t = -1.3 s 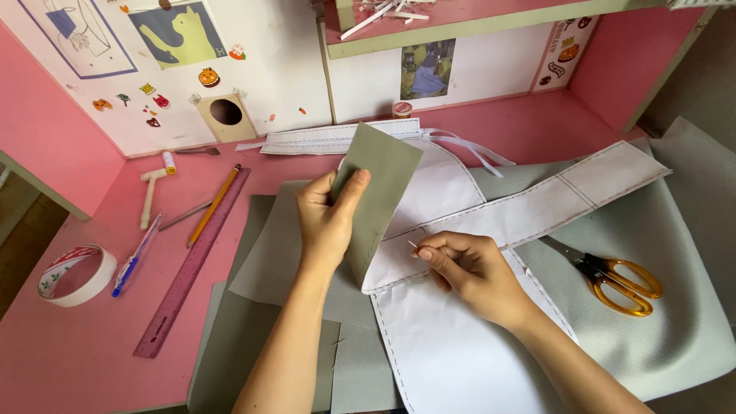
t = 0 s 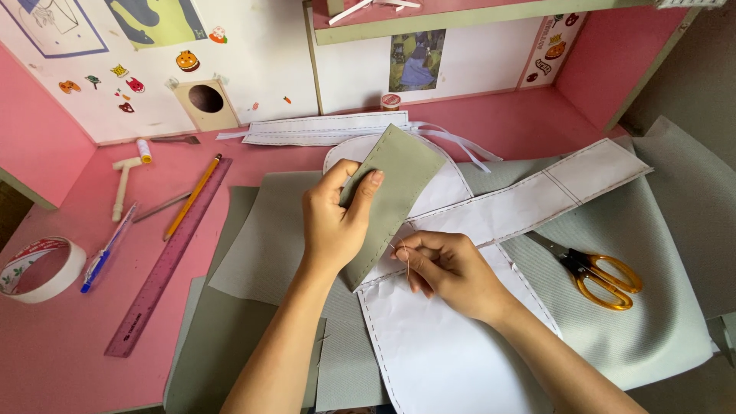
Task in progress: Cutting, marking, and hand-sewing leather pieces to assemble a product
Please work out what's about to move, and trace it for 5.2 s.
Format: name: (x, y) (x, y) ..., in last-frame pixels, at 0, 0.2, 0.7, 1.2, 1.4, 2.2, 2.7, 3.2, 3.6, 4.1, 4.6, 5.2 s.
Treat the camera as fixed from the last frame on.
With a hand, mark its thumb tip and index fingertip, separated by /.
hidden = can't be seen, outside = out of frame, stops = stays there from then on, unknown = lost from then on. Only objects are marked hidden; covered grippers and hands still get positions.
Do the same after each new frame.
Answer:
long white and grey-green leather strip: (419, 233) (420, 234) (425, 237) (419, 231) (417, 237) (417, 238) (420, 241) (422, 246) (412, 259) (424, 307) (448, 259) (444, 250)
sewing needle with thread: (394, 248) (393, 249) (386, 299) (399, 243) (399, 240) (397, 241) (411, 223) (411, 231) (411, 239) (431, 245) (447, 228) (447, 207)
left hand: (375, 172)/(369, 192) (374, 172)/(369, 190) (373, 168)/(369, 184) (313, 152)/(321, 166) (293, 152)/(307, 179) (274, 174)/(293, 179) (357, 164)/(347, 174) (162, 218)/(248, 225) (203, 323)/(202, 280) (154, 378)/(254, 296) (386, 234)/(378, 229) (390, 239)/(405, 244)
right hand: (402, 254)/(391, 262) (403, 254)/(391, 262) (392, 298)/(379, 302) (413, 253)/(399, 257) (412, 248)/(399, 252) (407, 248)/(398, 257) (420, 231)/(409, 238) (416, 236)/(406, 246) (417, 252)/(408, 260) (438, 257)/(428, 265) (457, 234)/(447, 245) (458, 209)/(446, 215)

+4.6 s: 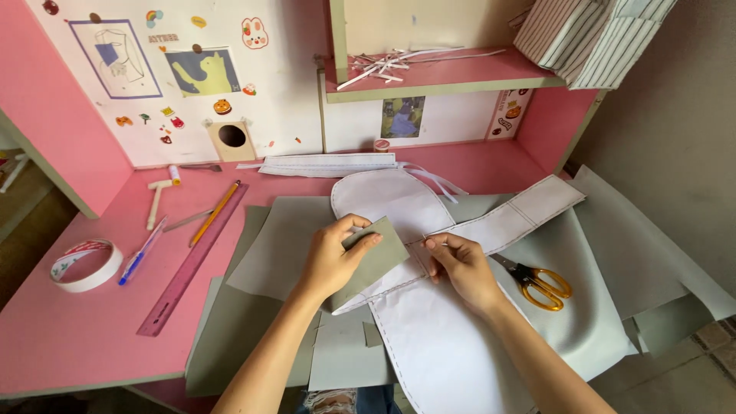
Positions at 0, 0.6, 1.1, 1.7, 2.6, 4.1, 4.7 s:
long white and grey-green leather strip: (421, 258) (416, 246) (417, 245) (397, 249) (400, 251) (371, 236) (377, 238)
sewing needle with thread: (423, 240) (423, 224) (427, 264) stops
orange-handled scissors: (526, 276) (526, 276) (530, 282) (536, 291) hidden (263, 277) (271, 260)
left hand: (375, 238)/(370, 235) (378, 239)/(388, 241) (305, 244)/(304, 238) (214, 290)/(228, 273) (195, 286)/(202, 297) (199, 278)/(160, 224) (209, 263)/(207, 248)
right hand: (429, 241)/(421, 250) (430, 223)/(421, 227) (482, 251)/(483, 235) (545, 289)/(531, 286) unknown

